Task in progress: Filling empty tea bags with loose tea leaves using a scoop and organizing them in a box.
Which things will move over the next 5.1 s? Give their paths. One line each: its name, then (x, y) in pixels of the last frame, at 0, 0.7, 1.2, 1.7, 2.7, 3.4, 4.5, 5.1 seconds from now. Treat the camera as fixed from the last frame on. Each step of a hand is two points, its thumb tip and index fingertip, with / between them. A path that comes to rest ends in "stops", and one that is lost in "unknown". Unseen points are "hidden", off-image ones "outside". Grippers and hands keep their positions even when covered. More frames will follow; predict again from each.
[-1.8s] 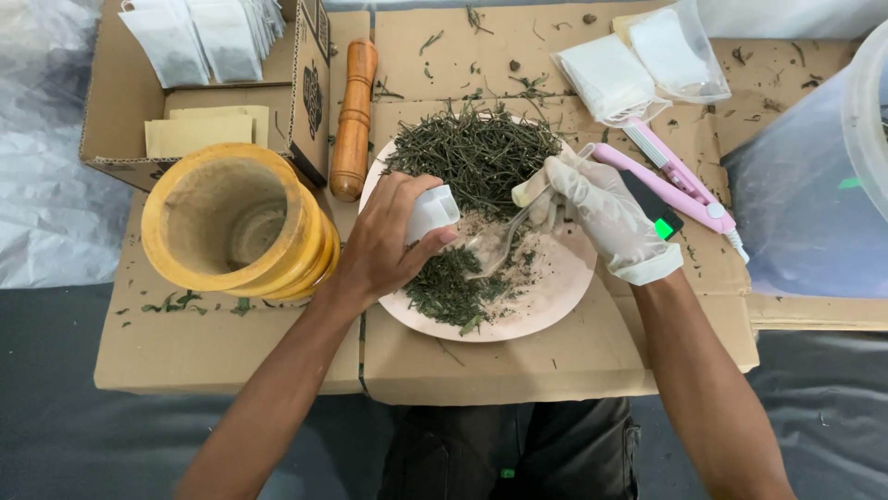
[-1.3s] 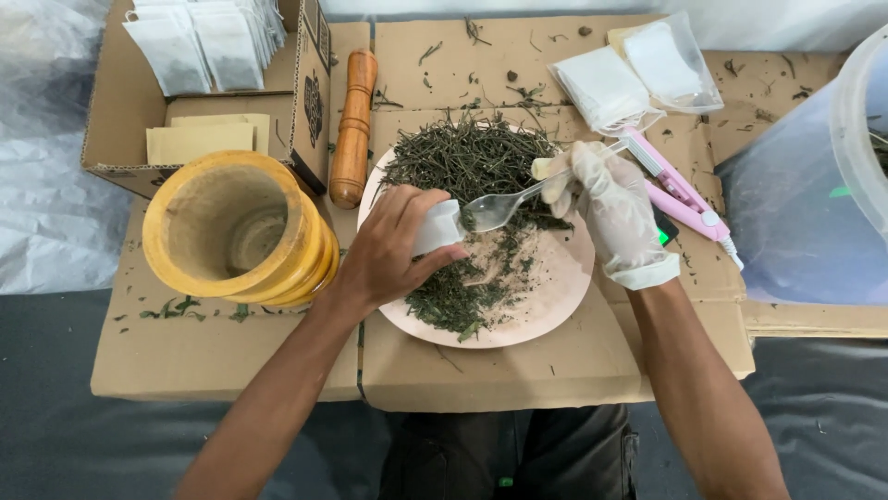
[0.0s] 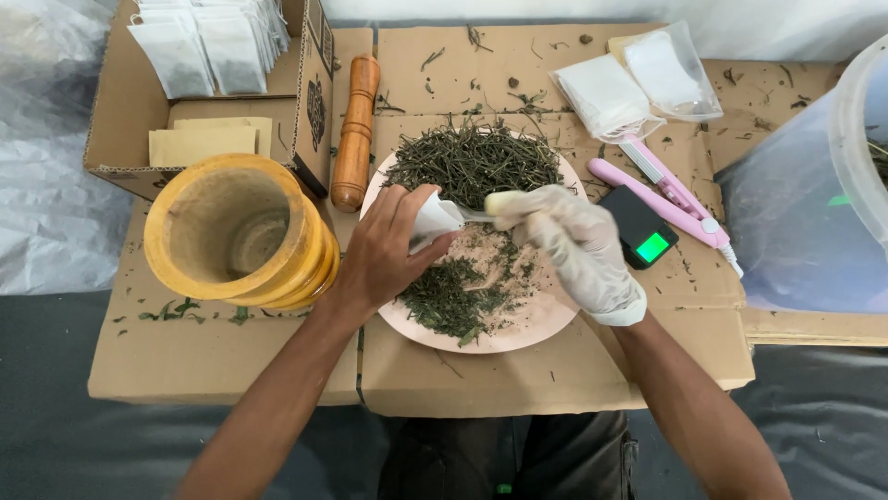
clear plastic spoon: (479, 217) (501, 248) (501, 251) (495, 254) (513, 243) (511, 246) (514, 222) (516, 238)
right hand: (523, 217)/(490, 218) (508, 201)/(499, 227) (508, 200)/(507, 232) (509, 206)/(495, 235) (527, 188)/(515, 217) (518, 197)/(509, 224) (532, 189)/(519, 207) (531, 193)/(517, 220)

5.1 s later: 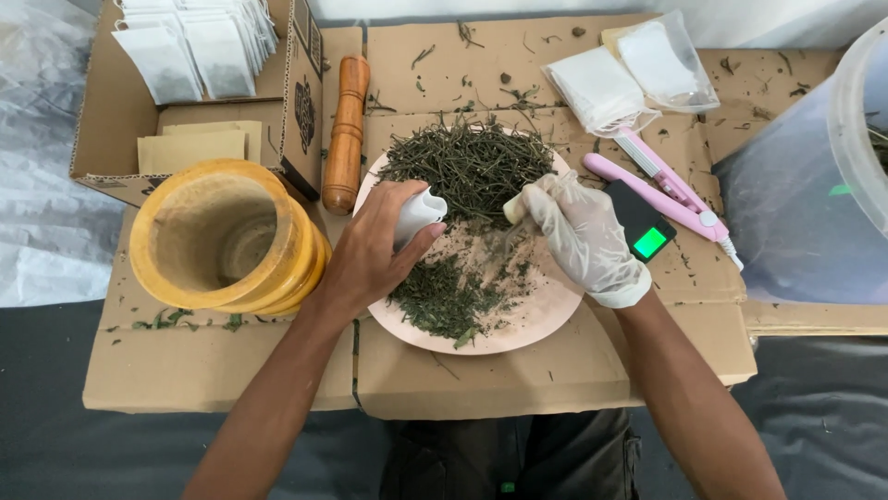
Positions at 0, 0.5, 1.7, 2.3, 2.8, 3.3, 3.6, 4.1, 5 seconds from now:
white tea bag: (419, 214) (419, 214) (423, 214) (425, 215) (424, 212) (424, 215) (433, 223) (439, 228) (428, 214)
clear plastic spoon: (511, 236) (502, 241) (498, 266) (501, 262) (487, 245) (523, 203) (524, 188) (503, 197) (444, 196)
left hand: (437, 229)/(423, 188) (437, 229)/(423, 189) (442, 226)/(431, 184) (442, 227)/(434, 183) (443, 226)/(428, 180) (448, 232)/(432, 177) (456, 249)/(444, 189) (460, 251)/(450, 195) (443, 238)/(437, 182)
right hand: (525, 190)/(512, 217) (516, 195)/(505, 224) (496, 220)/(494, 240) (508, 212)/(507, 233) (511, 198)/(503, 218) (570, 152)/(551, 167) (583, 143)/(564, 161) (546, 152)/(534, 169) (458, 167)/(456, 175)

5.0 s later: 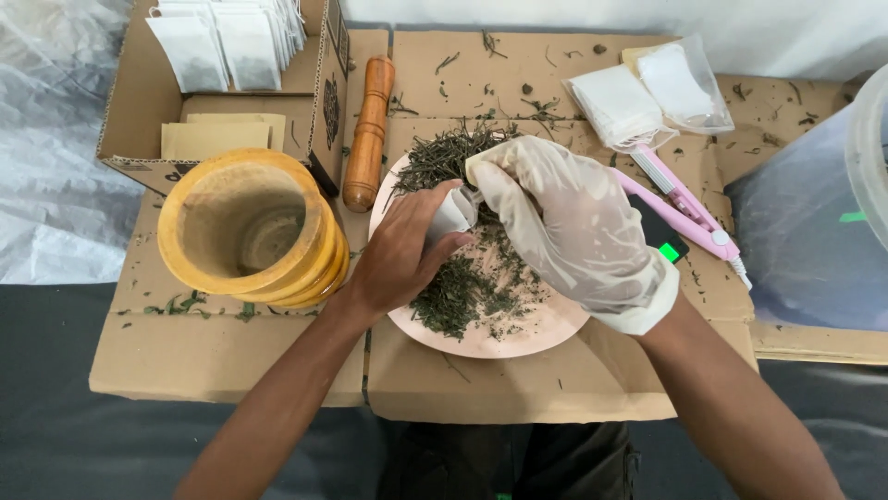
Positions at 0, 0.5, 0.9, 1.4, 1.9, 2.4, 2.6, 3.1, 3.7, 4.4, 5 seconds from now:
clear plastic spoon: (476, 197) (550, 195) (509, 229) (511, 246) (508, 258) (538, 256) (514, 276) (521, 266) (555, 209) (494, 206) (496, 207)
right hand: (493, 170)/(489, 177) (607, 160)/(580, 173) (531, 209)/(518, 211) (524, 234)/(519, 234) (536, 230)/(527, 232) (575, 231)/(566, 240) (540, 238)/(529, 255) (556, 226)/(543, 242) (618, 173)/(603, 175) (507, 178)/(502, 189) (506, 193)/(496, 193)

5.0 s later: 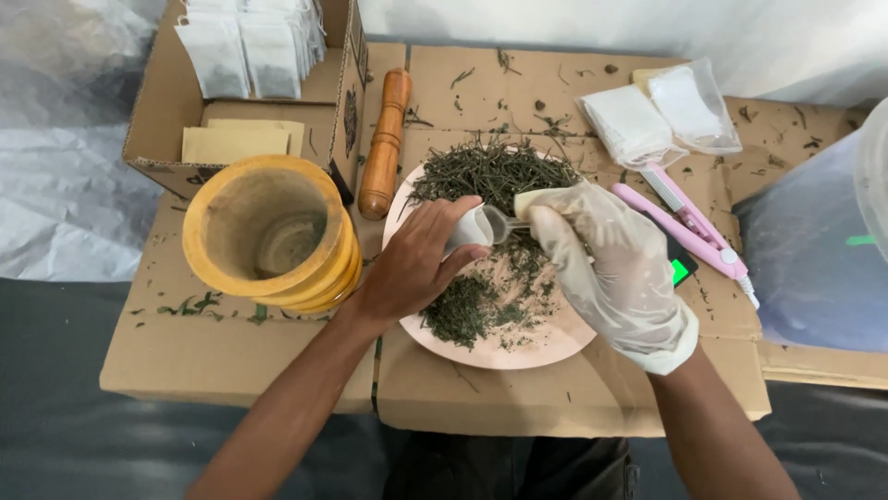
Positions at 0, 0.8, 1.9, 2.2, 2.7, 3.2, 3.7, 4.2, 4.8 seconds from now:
clear plastic spoon: (515, 224) (531, 220) (493, 222) (522, 249) (549, 242) (532, 257) (518, 274) (528, 276) (571, 243)
left hand: (486, 251)/(481, 199) (489, 255)/(486, 208) (490, 253)/(484, 201) (484, 246)/(477, 197) (478, 244)/(470, 194) (485, 245)/(478, 191) (487, 247)/(478, 192) (482, 242)/(478, 194) (496, 267)/(487, 203)
right hand: (525, 211)/(514, 210) (588, 188)/(576, 202) (502, 230)/(494, 225) (515, 214)/(512, 218) (562, 203)/(560, 198) (546, 239)/(542, 237) (531, 254)/(521, 259) (550, 239)/(545, 254) (627, 201)/(614, 215)

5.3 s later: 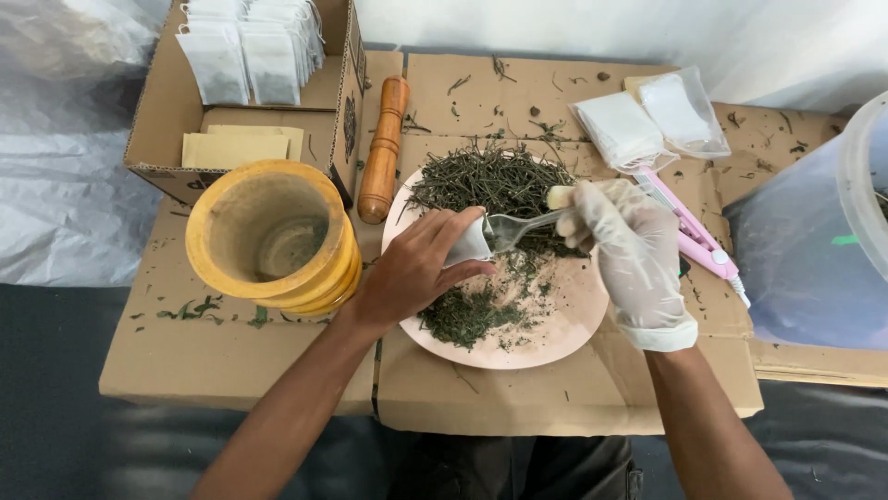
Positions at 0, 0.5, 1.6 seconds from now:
white tea bag: (469, 243) (465, 235) (452, 229)
clear plastic spoon: (531, 224) (497, 220) (521, 295)
left hand: (492, 268)/(485, 214) (485, 260)/(479, 203) (467, 249)/(462, 198)
right hand: (571, 185)/(558, 202) (510, 194)/(504, 205) (540, 355)/(535, 295)

